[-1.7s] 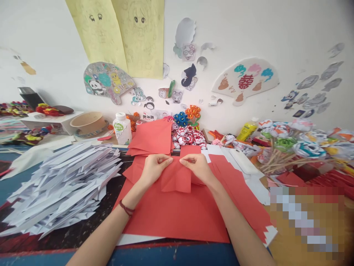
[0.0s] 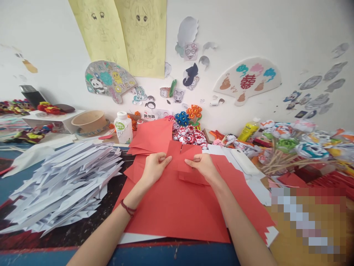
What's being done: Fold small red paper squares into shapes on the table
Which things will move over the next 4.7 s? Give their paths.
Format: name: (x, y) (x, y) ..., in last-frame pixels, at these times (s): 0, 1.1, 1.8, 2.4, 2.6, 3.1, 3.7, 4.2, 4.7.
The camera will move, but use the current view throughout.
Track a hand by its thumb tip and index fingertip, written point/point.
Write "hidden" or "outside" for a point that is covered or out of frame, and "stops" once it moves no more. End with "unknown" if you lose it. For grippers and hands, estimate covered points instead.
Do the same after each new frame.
small red paper square: (180, 157) (180, 155) (177, 156) (148, 162) (146, 167) (146, 167) (146, 167) hidden hidden
small red paper square: hidden hidden hidden (192, 171) (192, 171) (193, 174) (190, 173) (178, 159) (181, 155)
right hand: (185, 160)/(185, 162) (187, 156)/(190, 161) (183, 156)/(183, 166) (197, 163)/(198, 157) (195, 166)/(197, 159) (196, 165)/(199, 162) (191, 159)/(193, 160) (184, 157)/(185, 162) (185, 154)/(186, 161)

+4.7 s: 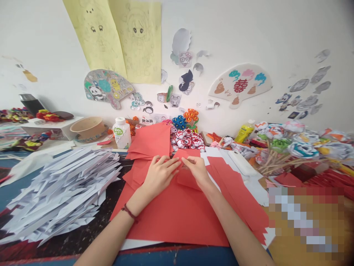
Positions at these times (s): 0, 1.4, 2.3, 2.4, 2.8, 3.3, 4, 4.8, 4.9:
small red paper square: (178, 158) (174, 171) (174, 172) (174, 172) (175, 175) (179, 178) (183, 170) (183, 163) (183, 163)
left hand: (177, 170)/(182, 161) (174, 163)/(174, 161) (175, 164)/(174, 160) (175, 164)/(174, 160) (174, 162)/(173, 161) (173, 159)/(169, 170) (178, 167)/(176, 172) (177, 167)/(175, 169) (175, 165)/(175, 169)
right hand: (182, 157)/(184, 164) (182, 161)/(181, 165) (181, 162)/(180, 165) (181, 162)/(180, 165) (181, 161)/(181, 167) (182, 161)/(182, 168) (187, 156)/(186, 160) (192, 151)/(190, 154) (191, 152)/(189, 156)

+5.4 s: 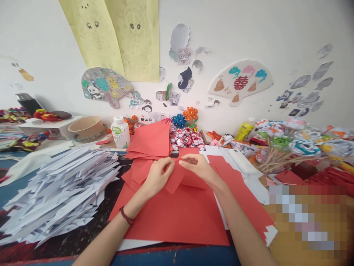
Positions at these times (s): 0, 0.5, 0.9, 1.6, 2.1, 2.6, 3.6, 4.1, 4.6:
small red paper square: (176, 176) (185, 167) (197, 154) (183, 177) (181, 175) (176, 154) (181, 156) stops
left hand: (173, 164)/(173, 171) (173, 165)/(171, 172) (164, 157)/(165, 164) (175, 165)/(172, 172) (172, 162)/(170, 170) (163, 152)/(162, 161) (181, 172)/(179, 153) stops
right hand: (181, 162)/(180, 163) (190, 154)/(190, 155) (201, 147)/(201, 147) (179, 167)/(177, 171) (187, 168)/(186, 172) (183, 163)/(181, 146) (181, 163)/(177, 150) (183, 163)/(176, 153) (183, 164)/(176, 158)

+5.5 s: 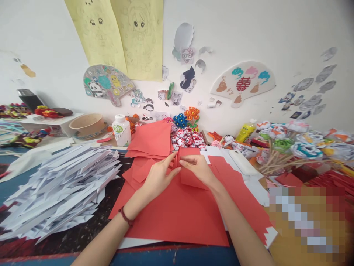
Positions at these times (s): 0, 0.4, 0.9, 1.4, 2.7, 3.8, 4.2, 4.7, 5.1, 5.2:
small red paper square: (177, 159) (173, 158) (183, 167) (177, 183) (177, 170) (165, 155) (176, 164) (146, 156) (140, 177) (140, 173)
left hand: (179, 168)/(178, 154) (168, 156)/(165, 162) (175, 164)/(172, 166) (176, 164)/(176, 165) (173, 159)/(161, 168) (167, 157)/(157, 165) (176, 166)/(168, 167) (147, 155)/(135, 164) (154, 157)/(149, 164) (169, 163)/(166, 169)
right hand: (180, 162)/(176, 158) (186, 160)/(186, 161) (186, 156)/(184, 160) (180, 164)/(178, 167) (182, 163)/(182, 166) unknown

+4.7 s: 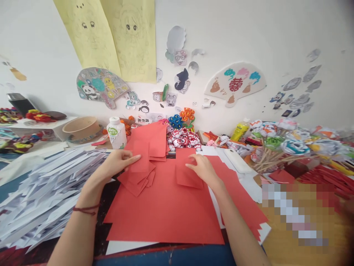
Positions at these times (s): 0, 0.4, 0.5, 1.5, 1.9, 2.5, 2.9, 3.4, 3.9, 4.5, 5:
small red paper square: (139, 157) (134, 179) (132, 175) stops
creased red paper rectangle: (188, 167) (188, 167) (187, 168) (183, 164) (183, 161) (180, 162) (163, 160) (166, 162) stops
left hand: (141, 156)/(130, 166) (150, 159)/(145, 165) (164, 164)/(162, 170) (169, 171)/(165, 174) (178, 178)/(173, 147) (181, 169)/(175, 154) (167, 157)/(161, 153) (165, 155)/(166, 155) (168, 158)/(167, 153) (167, 158)/(165, 153) (167, 158)/(165, 154)
right hand: (187, 164)/(189, 158) (186, 172)/(189, 168) (187, 169)/(191, 165) (198, 147)/(196, 146) (194, 148)/(197, 150) (184, 157)/(185, 158) (177, 163)/(172, 155) (177, 159)/(179, 167) (181, 157)/(184, 169) stops

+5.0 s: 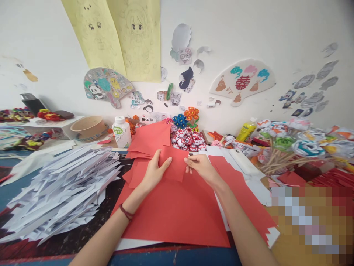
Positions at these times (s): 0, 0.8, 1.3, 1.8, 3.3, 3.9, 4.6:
creased red paper rectangle: (174, 164) (174, 164) (173, 166) (173, 167) (173, 176) stops
left hand: (172, 157)/(169, 154) (172, 158)/(169, 153) (168, 153)/(167, 160) (171, 156)/(169, 157) (174, 163)/(178, 159) (172, 161)/(174, 156) (171, 161)/(175, 159)
right hand: (185, 158)/(187, 171) (185, 157)/(187, 170) (185, 158)/(188, 170) (185, 159)/(186, 166) (179, 165)/(182, 170) stops

